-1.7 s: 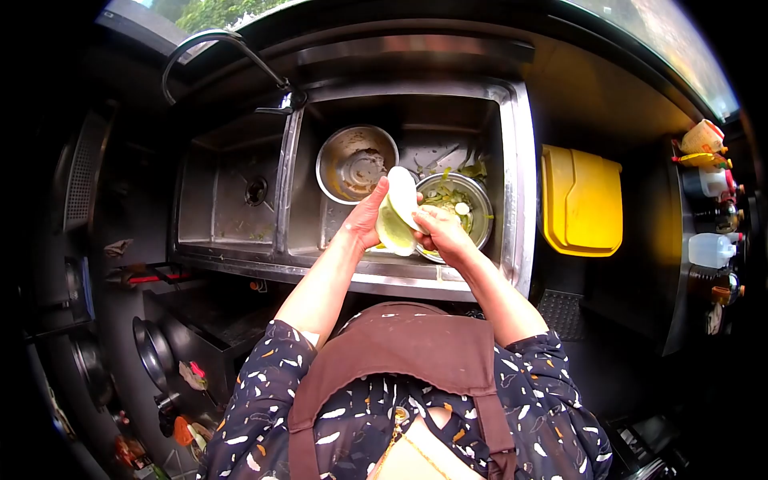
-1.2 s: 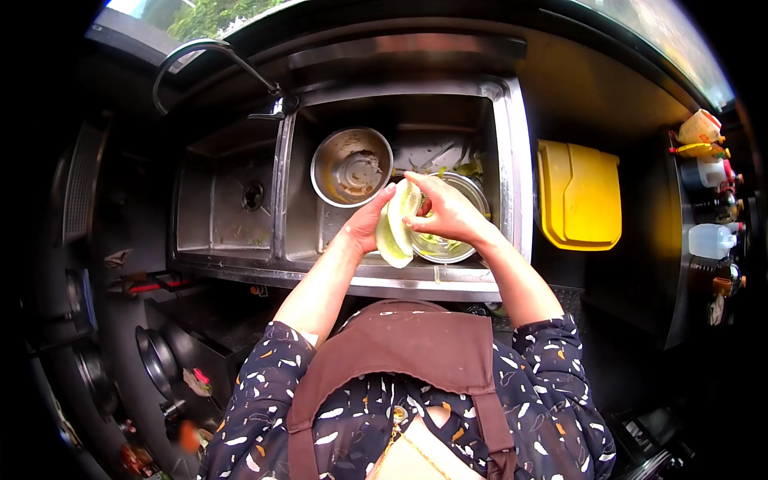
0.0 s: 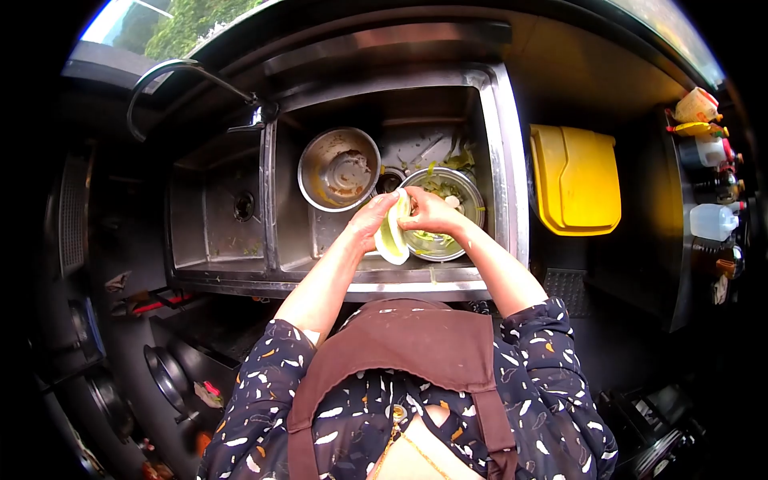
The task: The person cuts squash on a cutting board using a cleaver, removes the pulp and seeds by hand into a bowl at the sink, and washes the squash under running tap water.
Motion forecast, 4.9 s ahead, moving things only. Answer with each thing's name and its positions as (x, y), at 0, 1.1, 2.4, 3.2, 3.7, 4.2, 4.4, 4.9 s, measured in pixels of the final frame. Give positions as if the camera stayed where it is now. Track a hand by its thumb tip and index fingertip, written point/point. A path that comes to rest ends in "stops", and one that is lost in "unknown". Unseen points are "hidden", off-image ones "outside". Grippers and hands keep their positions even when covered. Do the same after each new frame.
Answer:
short peeled squash half: (397, 221) (399, 230) (399, 205) (370, 179) (354, 184) (320, 256) (285, 327) (294, 461)
short peeled squash half: (388, 242) (390, 247) (395, 234) (373, 204) (361, 210) (324, 290) (295, 358) (306, 466)
left hand: (395, 190)/(408, 196) (399, 196)/(408, 205) (392, 178)/(401, 182) (357, 157)/(355, 155) (330, 171)/(339, 167) (298, 251)/(321, 235) (265, 326)/(287, 304) (294, 465)/(288, 456)
right hand: (399, 224)/(398, 194) (403, 207)/(407, 199) (398, 230)/(399, 201) (410, 199)/(424, 206) (405, 221)/(403, 225) (319, 242)/(323, 228) (313, 224)/(312, 226) (271, 433)/(276, 427)

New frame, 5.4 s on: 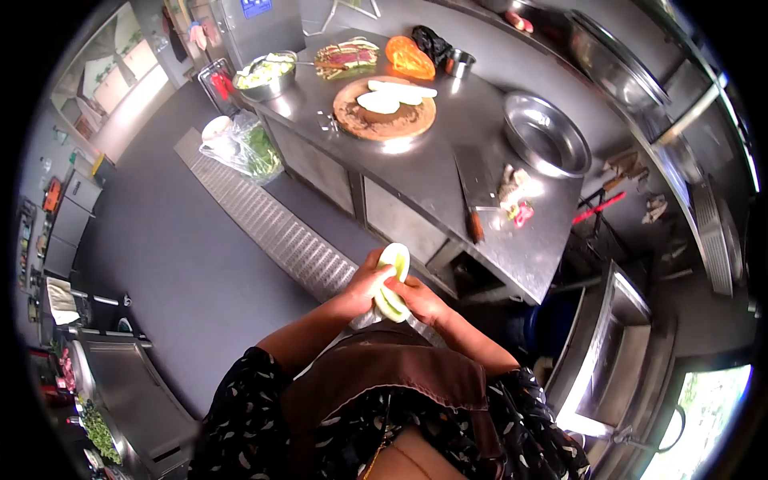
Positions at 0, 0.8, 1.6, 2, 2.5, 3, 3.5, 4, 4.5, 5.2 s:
short peeled squash half: (395, 271) (436, 145) (395, 105) (389, 113) (389, 113) hidden hidden hidden hidden hidden
short peeled squash half: (389, 302) (428, 158) (377, 110) (382, 103) (382, 103) hidden hidden hidden hidden hidden
short peeled squash half: (379, 102) (384, 95) (359, 89) (404, 130) (435, 378) outside outside outside outside outside
short peeled squash half: hidden hidden (353, 94) (390, 137) (432, 367) (543, 395) (571, 441) outside outside outside
left hand: (392, 267)/(392, 251) (382, 104)/(371, 84) (358, 94)/(365, 96) (398, 138)/(412, 138) (446, 396)/(449, 400) (559, 387)/(548, 403) (584, 444)/(576, 448) outside outside outside
right hand: (386, 278)/(378, 280) (428, 148)/(424, 159) (387, 107)/(402, 114) (415, 134)/(420, 137) (446, 389)/(444, 387) outside outside outside outside outside

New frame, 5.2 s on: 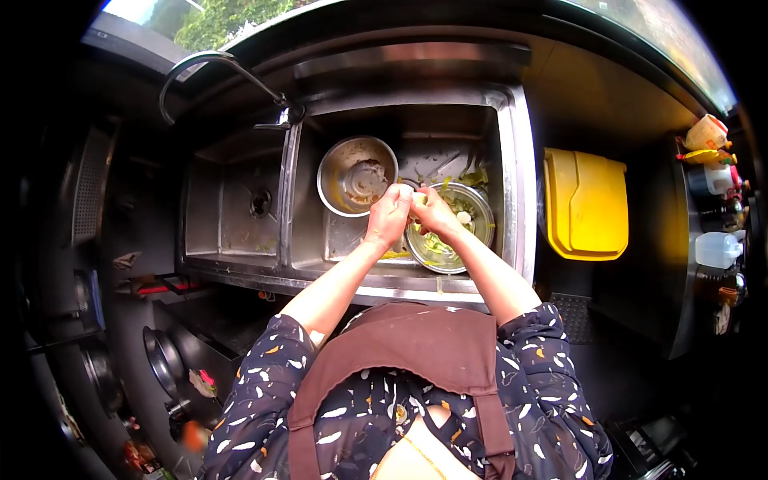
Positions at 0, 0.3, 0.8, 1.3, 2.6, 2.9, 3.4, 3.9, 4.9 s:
short peeled squash half: (415, 199) (417, 202) (419, 200) (415, 204) (412, 186) (404, 178) (413, 190) (417, 201) (412, 207)
short peeled squash half: (397, 235) (405, 234) (402, 229) (395, 229) (402, 223) (392, 214) (403, 236) (401, 237) (398, 241)
left hand: (407, 191)/(409, 193) (401, 183)/(410, 191) (406, 182)/(413, 190) (397, 184)/(406, 189) (392, 184)/(399, 183) (374, 171)/(387, 173) (407, 192)/(401, 187) (406, 195)/(401, 192) (400, 202)/(395, 200)
right hand: (408, 202)/(418, 192) (428, 202)/(429, 191) (420, 196)/(419, 201) (422, 198)/(418, 196) (418, 194)/(429, 178) (436, 192)/(436, 194) (421, 196)/(430, 190) (424, 201)/(431, 192) (425, 207)/(431, 202)

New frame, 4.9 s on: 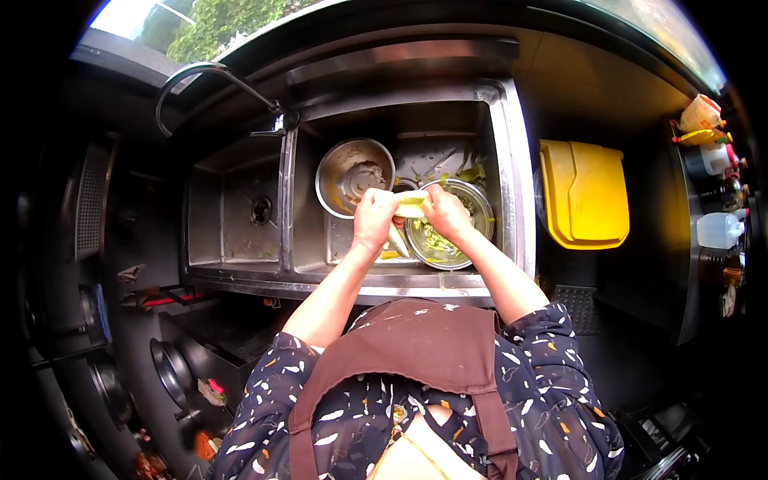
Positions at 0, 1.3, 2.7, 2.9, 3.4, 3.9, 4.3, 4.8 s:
short peeled squash half: (409, 204) (393, 194) (360, 233) (355, 235) (375, 256) (395, 271) (405, 266) (401, 260)
short peeled squash half: (397, 239) (390, 233) hidden hidden (388, 221) (397, 230) (405, 227) (408, 222)
left hand: (396, 199)/(392, 198) (372, 197)/(376, 193) (386, 228)/(387, 219) (381, 234)/(382, 227) (369, 230)/(366, 214) (394, 206)/(416, 214) (405, 203)/(418, 212) (404, 203)/(420, 211)
right hand: (422, 204)/(428, 199) (414, 213)/(416, 222) (450, 244)/(448, 245) (442, 244)/(440, 245) (410, 216)/(404, 209) (398, 235)/(406, 191) (409, 224)/(412, 204) (422, 212)/(420, 203)

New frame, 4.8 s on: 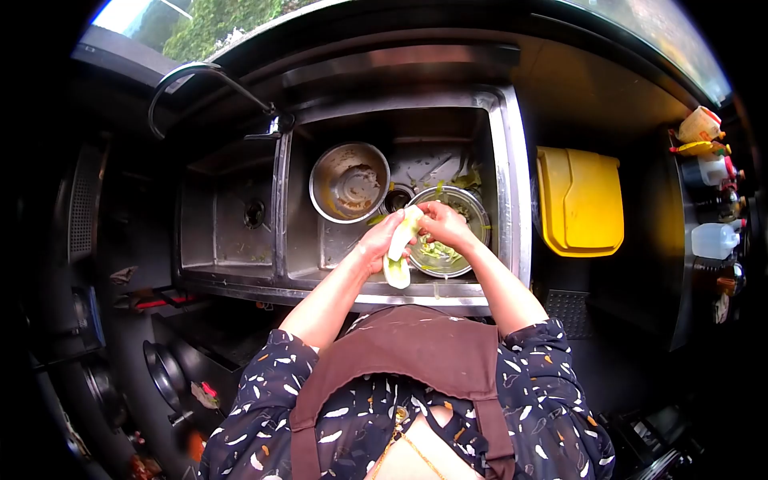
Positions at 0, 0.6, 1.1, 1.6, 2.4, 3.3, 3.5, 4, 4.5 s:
short peeled squash half: (404, 232) (407, 233) (407, 230) (410, 233) (407, 229) (409, 216) (408, 216) (405, 222) (407, 228)
left hand: (400, 212)/(416, 220) (404, 212)/(418, 223) (409, 209)/(420, 214) (413, 212)/(423, 219) (403, 206)/(420, 220) (405, 198)/(409, 192) (406, 201)/(410, 195) (401, 201)/(412, 201) (406, 206)/(418, 217)
right hand: (419, 222)/(417, 212) (422, 215)/(421, 213) (417, 222)/(424, 210) (418, 222)/(426, 213) (426, 202)/(427, 201) (404, 228)/(409, 223) (401, 224)/(406, 220) (409, 220)/(420, 211) (415, 217)/(423, 208)

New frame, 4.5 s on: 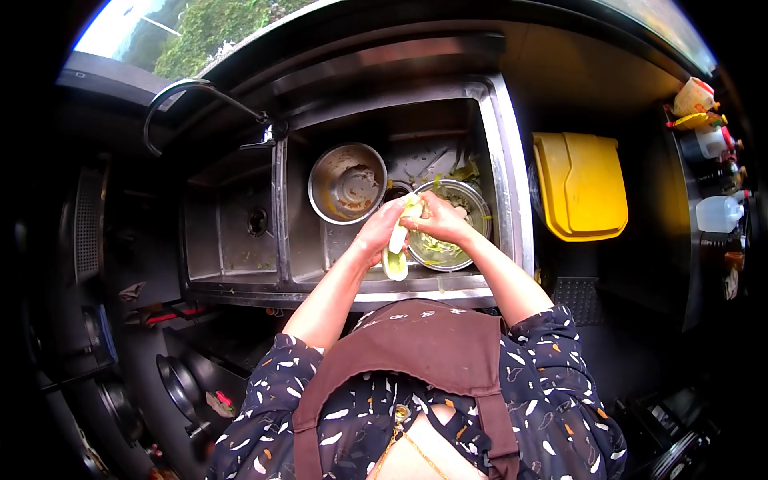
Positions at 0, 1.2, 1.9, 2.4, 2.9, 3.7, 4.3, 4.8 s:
short peeled squash half: (395, 264) (389, 245) (338, 325) (324, 455) outside outside (264, 479) outside
short peeled squash half: (404, 223) (380, 229) (327, 307) (317, 450) outside outside (257, 475) (247, 469)
long peeled squash half: hidden hidden hidden (242, 474) (242, 474) (242, 474) (241, 474) (223, 472)
left hand: (401, 201)/(414, 211) (368, 204)/(375, 204) (297, 328)/(296, 315) (309, 467)/(304, 463) outside outside outside outside
right hand: (411, 211)/(420, 202) (449, 213)/(453, 210) (311, 291)/(316, 295) (284, 455)/(287, 448) outside (238, 470)/(240, 467) (234, 469)/(234, 466) (215, 465)/(217, 463)

